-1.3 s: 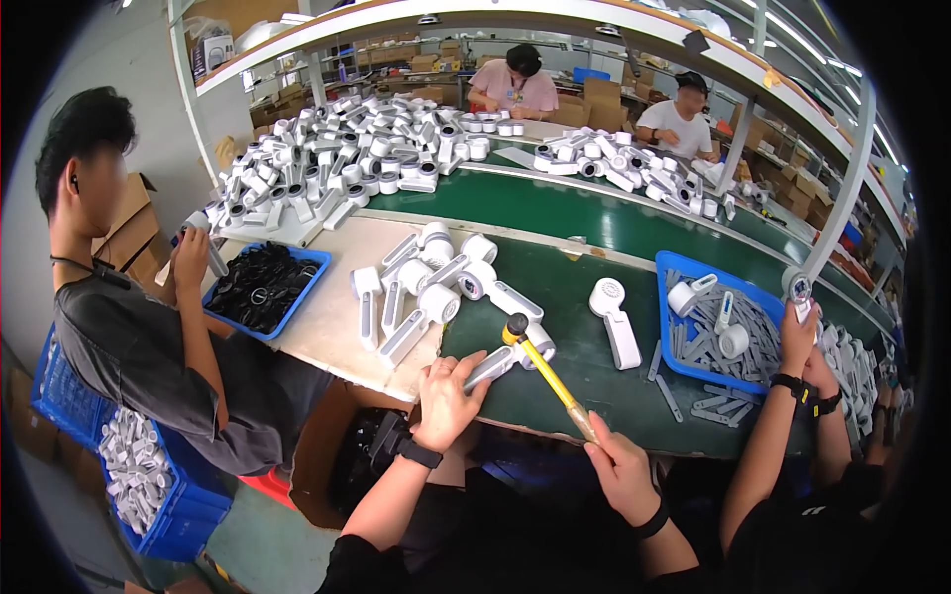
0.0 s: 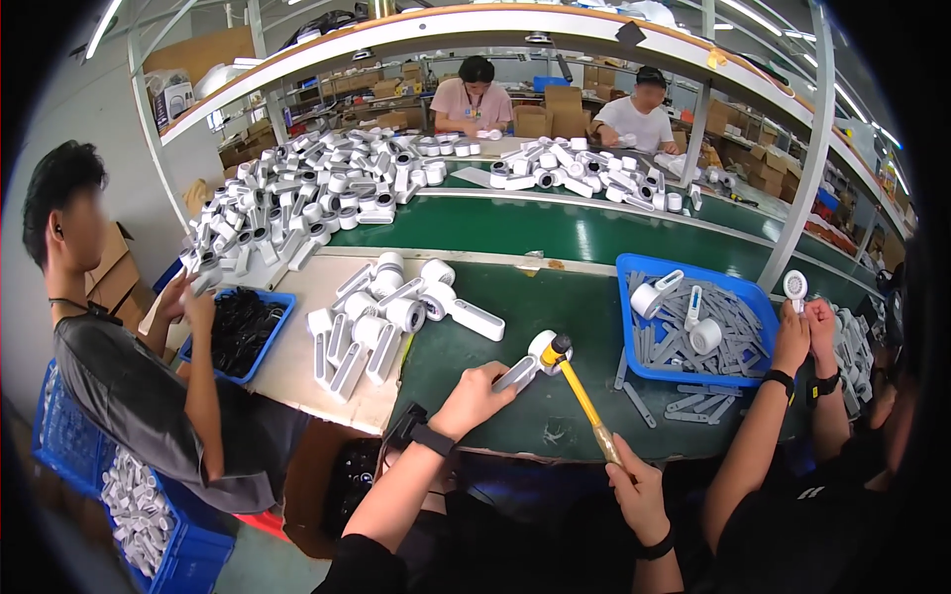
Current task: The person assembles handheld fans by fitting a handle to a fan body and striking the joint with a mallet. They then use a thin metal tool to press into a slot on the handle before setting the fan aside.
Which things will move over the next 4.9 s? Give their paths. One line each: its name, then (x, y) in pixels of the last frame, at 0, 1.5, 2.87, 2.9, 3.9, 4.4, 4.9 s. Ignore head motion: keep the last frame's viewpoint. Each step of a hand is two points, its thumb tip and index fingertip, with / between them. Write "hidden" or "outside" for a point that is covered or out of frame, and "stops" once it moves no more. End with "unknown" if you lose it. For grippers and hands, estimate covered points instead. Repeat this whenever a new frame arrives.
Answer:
yellow mallet: (582, 398) (511, 410) (554, 406) (555, 399) (488, 419) (455, 436) (501, 403)
white handheld fan: (530, 364) (491, 387) (495, 389) (495, 388) (454, 388) stops
left hand: (512, 391)/(506, 375) (473, 414)/(462, 401) (472, 411)/(461, 398) (472, 410)/(460, 397) (443, 410)/(432, 399) stops
right hand: (609, 469)/(615, 435) (560, 485)/(557, 450) (593, 467)/(593, 432) (594, 468)/(596, 433) (546, 483)/(542, 448) (524, 492)/(515, 459) (554, 468)/(552, 433)

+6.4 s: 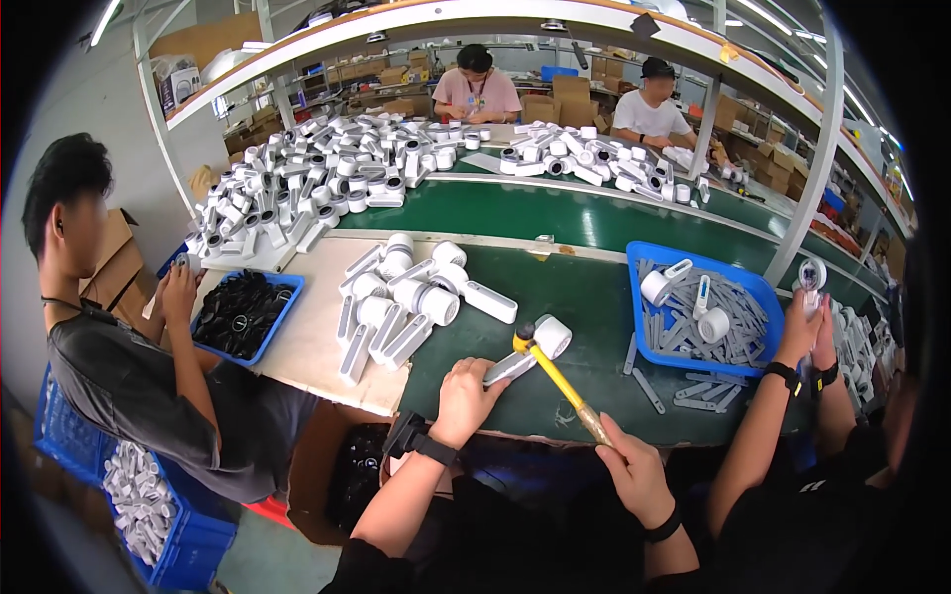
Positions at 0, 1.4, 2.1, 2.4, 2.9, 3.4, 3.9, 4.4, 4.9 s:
yellow mallet: (562, 383) (539, 397) (561, 393) (568, 384) (588, 385) (540, 365) (502, 387) (485, 405) (528, 370)
white handheld fan: (528, 353) (525, 359) (521, 362) (523, 360) (492, 358) (476, 361) stops
left hand: (506, 382)/(493, 369) (504, 392)/(490, 380) (505, 389)/(495, 374) (505, 390)/(496, 377) (458, 371)/(478, 363) (460, 387)/(450, 377) stops
right hand: (605, 453)/(607, 417) (585, 471)/(582, 437) (606, 456)/(607, 423) (606, 453)/(610, 419) (616, 458)/(619, 425) (580, 446)/(583, 407) (558, 452)/(554, 419) (550, 468)/(545, 432) (571, 438)/(571, 406)

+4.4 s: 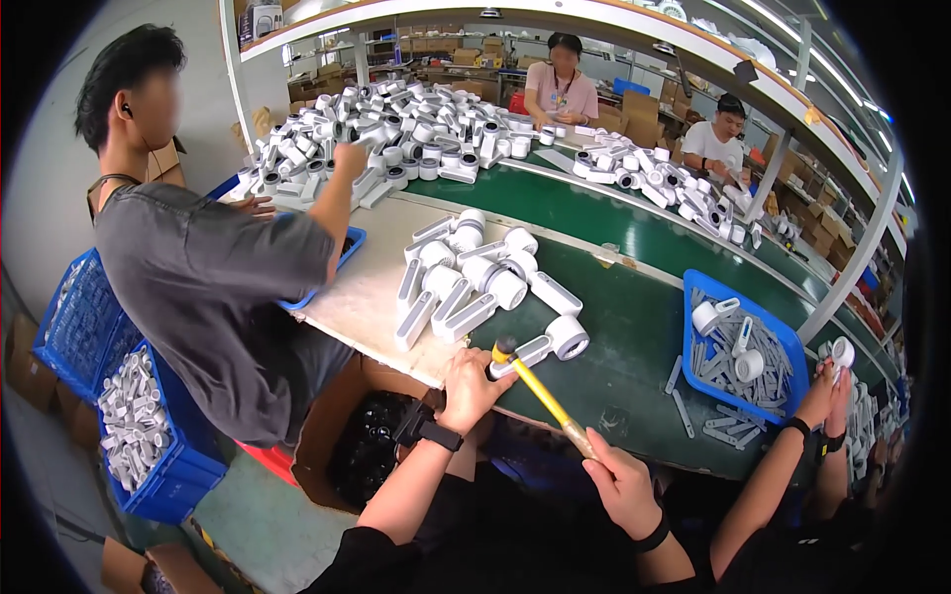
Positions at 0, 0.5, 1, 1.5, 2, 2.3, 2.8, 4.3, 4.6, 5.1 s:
yellow mallet: (541, 394) (586, 367) (597, 382) (650, 367) (661, 372) (675, 399) (668, 402) (570, 375) (559, 382) (556, 385)
white handheld fan: (541, 347) (544, 345) (516, 290) hidden hidden hidden hidden (470, 268) stops
white handheld fan: hidden hidden hidden hidden hidden (665, 349) (627, 343) (536, 356) stops
left hand: (508, 379)/(496, 364) (516, 377)/(501, 359) (503, 305)/(502, 284) (482, 278)/(486, 252) (632, 328)/(626, 320) (659, 357)/(656, 341) (617, 393)/(620, 363) (507, 381)/(494, 365) stops
right hand: (590, 466)/(593, 431) (612, 441)/(619, 410) (615, 451)/(624, 423) (647, 438)/(661, 411) (650, 446)/(667, 416) (665, 470)/(682, 441) (659, 475)/(676, 444) (606, 455)/(611, 418) (596, 461)/(598, 424) (596, 457)/(598, 423)

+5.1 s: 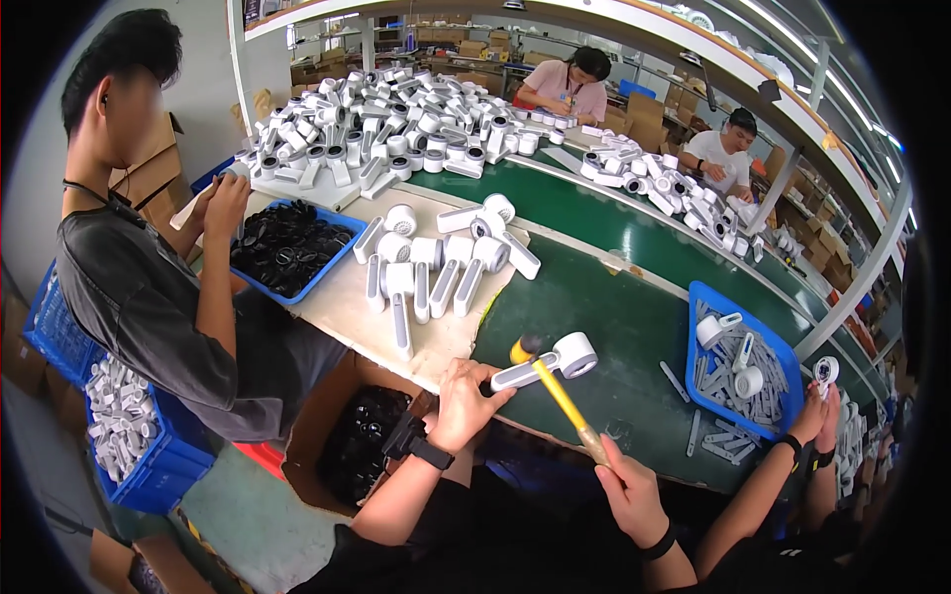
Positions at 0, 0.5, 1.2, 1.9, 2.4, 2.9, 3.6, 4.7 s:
yellow mallet: (560, 396) (591, 387) (541, 392) (567, 382) (584, 380) (655, 386) (659, 396) (674, 401)
white handheld fan: (544, 364) (541, 364) (513, 356) (512, 357) (480, 305) (467, 283) stops
white handheld fan: (746, 368) (746, 368) (746, 368) (746, 368) (746, 368) (746, 368) (746, 368) (708, 313)
left hand: (508, 393)/(496, 378) (510, 386)/(497, 361) (489, 384)/(475, 372) (488, 385)/(475, 374) (473, 331)/(459, 318) (577, 313)/(581, 289) (680, 379)/(682, 368) (687, 334)/(694, 314)
right hand: (598, 470)/(601, 436) (620, 463)/(623, 426) (587, 463)/(590, 427) (600, 450)/(604, 419) (605, 455)/(615, 421) (646, 456)/(660, 429) (645, 466)/(659, 438) (664, 467)/(679, 441)

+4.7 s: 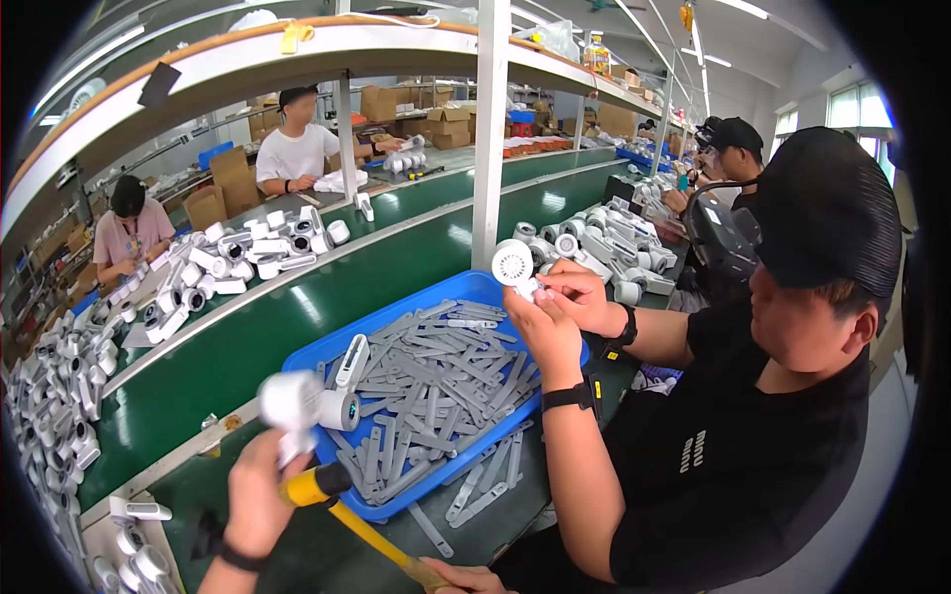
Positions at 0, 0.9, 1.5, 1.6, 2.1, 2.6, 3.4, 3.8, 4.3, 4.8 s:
yellow mallet: (369, 535) (360, 547) (389, 497) (401, 487) (385, 492) (377, 501) (324, 558) (323, 571) (328, 575) outside
white handheld fan: (293, 423) (254, 547) (254, 547) (254, 547) (254, 547) (254, 552) outside outside outside outside
gray handle cover strip: hidden hidden (362, 453) (323, 473) (203, 527) (247, 563) outside outside outside outside
left hand: (301, 463)/(284, 439) (394, 487)/(382, 459) (363, 474)/(357, 465) (326, 493)/(326, 485) (214, 546)/(214, 539) (263, 578)/(245, 566) outside outside outside outside
right hand: (440, 590)/(421, 559) outside/(412, 564) (438, 576)/(424, 540) (448, 566)/(432, 530) (441, 564)/(420, 531) (436, 569)/(415, 536) outside/(377, 586) outside outside outside

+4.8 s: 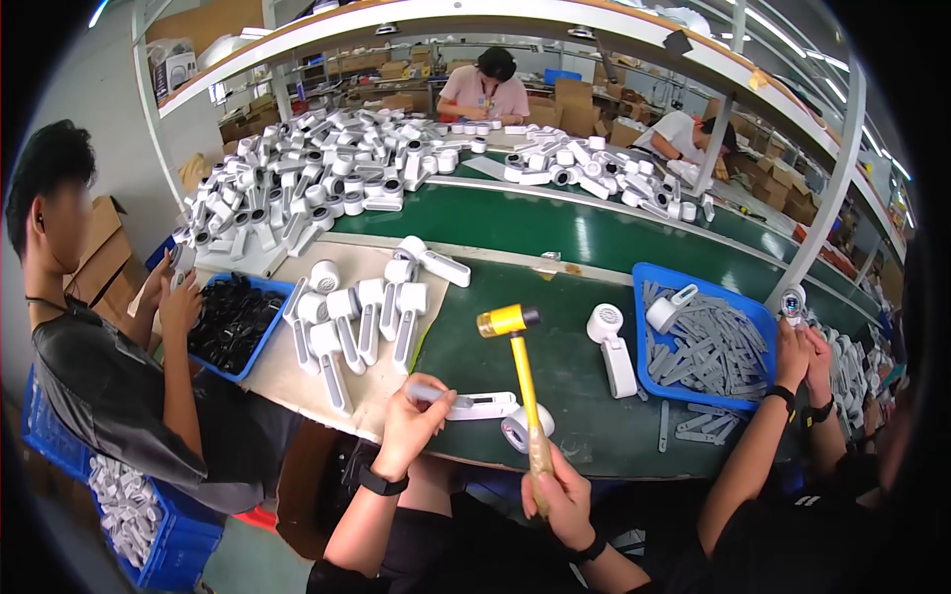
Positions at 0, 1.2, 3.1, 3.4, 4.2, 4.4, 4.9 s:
yellow mallet: (526, 386) (571, 401) (556, 394) (537, 362) (509, 319) (479, 345) (485, 347)
white handheld fan: (502, 413) (508, 391) (526, 412) (524, 412) (515, 397) stops
gray handle cover strip: (437, 396) (485, 381) (508, 401) (508, 401) (502, 398) (497, 405) hidden
left hand: (453, 396)/(444, 396) (476, 385)/(473, 378) (500, 417)/(509, 388) (498, 419)/(507, 390) (493, 413)/(498, 385) (493, 414)/(498, 389) (496, 394)/(497, 387)
right hand: (539, 477)/(535, 436) (582, 482)/(580, 445) (571, 473)/(595, 426) (545, 443)/(571, 386) (520, 398)/(530, 370) (514, 413)/(518, 385) (513, 420)/(517, 390)

